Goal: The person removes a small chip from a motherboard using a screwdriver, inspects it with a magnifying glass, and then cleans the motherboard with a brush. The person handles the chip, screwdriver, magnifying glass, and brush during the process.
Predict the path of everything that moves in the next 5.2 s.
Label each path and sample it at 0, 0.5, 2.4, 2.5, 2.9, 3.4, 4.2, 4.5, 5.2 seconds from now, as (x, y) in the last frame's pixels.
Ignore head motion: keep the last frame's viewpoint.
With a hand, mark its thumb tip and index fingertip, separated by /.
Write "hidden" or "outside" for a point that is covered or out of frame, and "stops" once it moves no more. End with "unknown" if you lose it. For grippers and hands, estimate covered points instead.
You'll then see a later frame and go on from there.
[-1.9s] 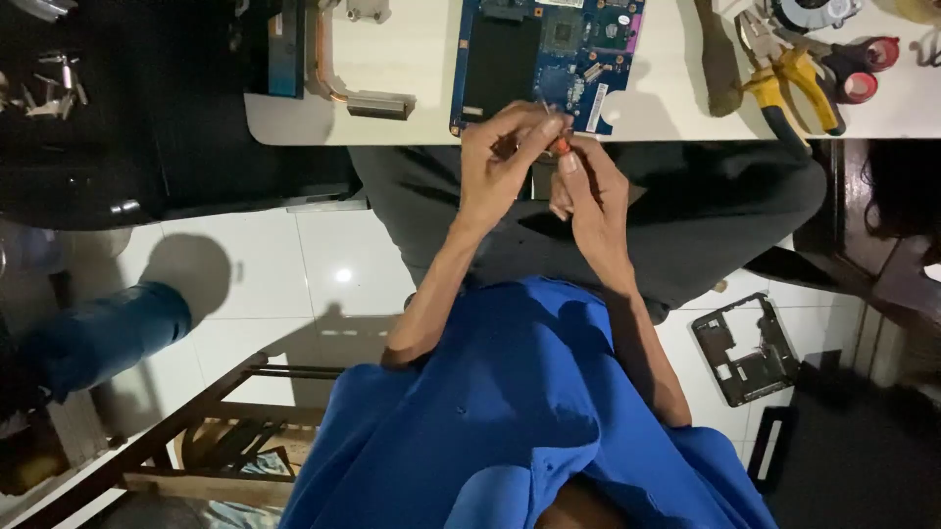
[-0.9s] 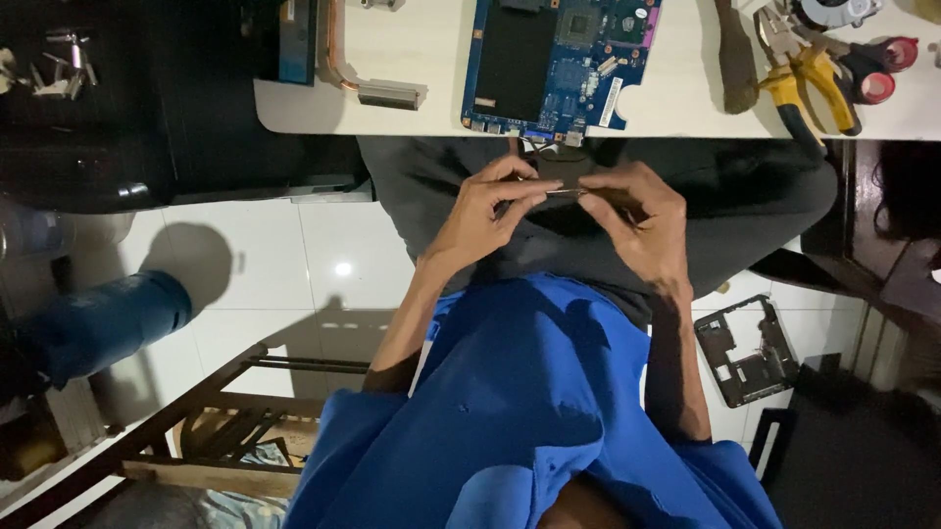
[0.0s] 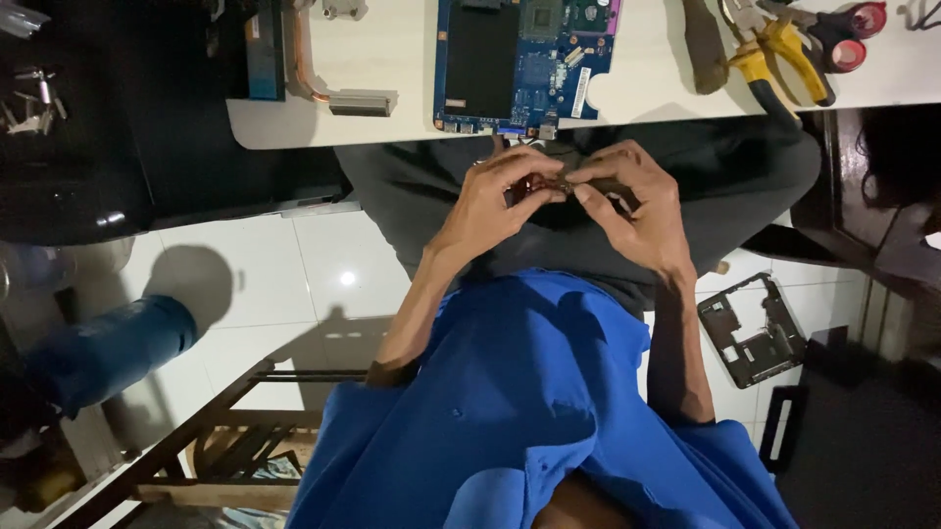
screwdriver with brown handle and orange collar: (603, 187) (622, 179) hidden hidden hidden (633, 112) (697, 89) (715, 74) (669, 95)
thin metal screwdriver bit: (559, 184) hidden hidden hidden hidden (591, 74) (611, 67) (622, 65) (595, 95)
left hand: (550, 183)/(565, 164) (582, 195)/(586, 178) (578, 18)/outside (588, 14)/outside (612, 16)/(617, 7) (599, 92)/(614, 86) (577, 83)/(591, 72) (586, 76)/(598, 66) (605, 102)/(621, 74)
right hand: (580, 183)/(573, 173) (608, 172)/(604, 161) outside (679, 3)/outside outside (621, 109)/(614, 99) (686, 79)/(661, 74) (689, 71)/(663, 68) (645, 100)/(628, 90)

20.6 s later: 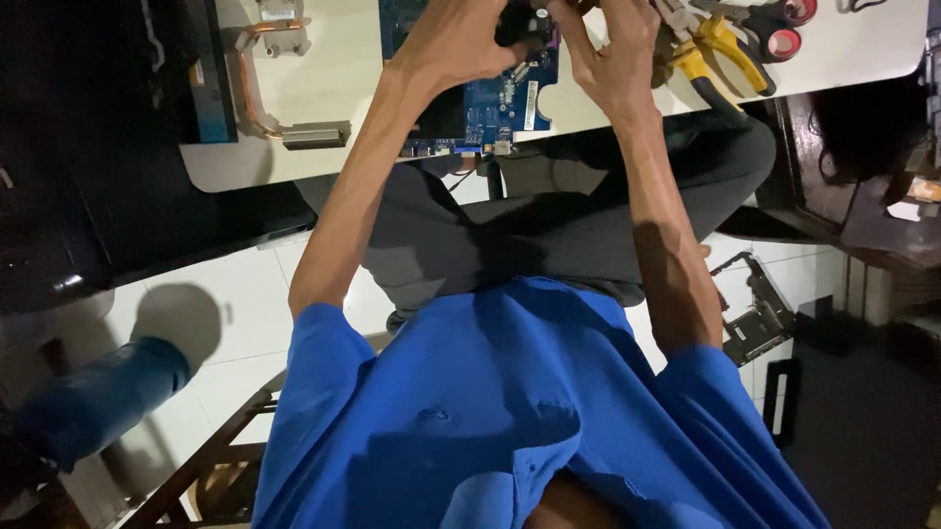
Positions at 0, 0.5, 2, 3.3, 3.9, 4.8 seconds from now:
screwdriver with brown handle and orange collar: (588, 6) hidden outside outside stops
small square green processor chip: hidden hidden (533, 73) (534, 203) (502, 183) (501, 216)
right hand: (559, 1)/outside outside outside outside (565, 62)/(561, 40) (514, 237)/(507, 204)

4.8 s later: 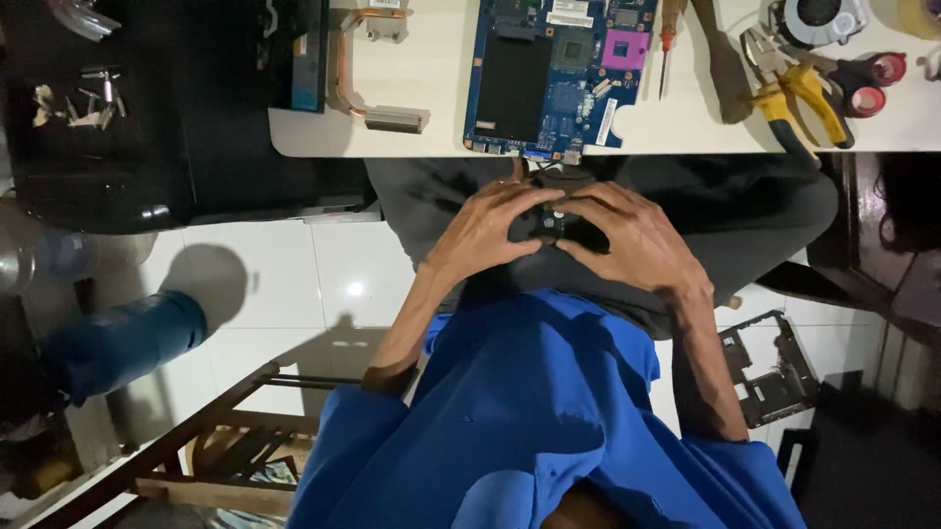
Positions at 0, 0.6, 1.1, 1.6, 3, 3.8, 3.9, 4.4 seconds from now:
small square green processor chip: (550, 222) (550, 230) (555, 233) (557, 234) (700, 137) (934, 110) stops
left hand: (542, 241)/(562, 190) (542, 249)/(565, 199) (550, 249)/(567, 199) (554, 253)/(575, 201) (525, 192)/(532, 187) (534, 197)/(538, 192) (535, 195)/(539, 191) (567, 205)/(574, 200)
right hand: (560, 243)/(559, 211) (561, 250)/(559, 222) (562, 255)/(560, 221) (564, 257)/(564, 223) (697, 159)/(718, 125) (911, 135)/(935, 133) (915, 134)/(934, 131) (909, 127)/outside

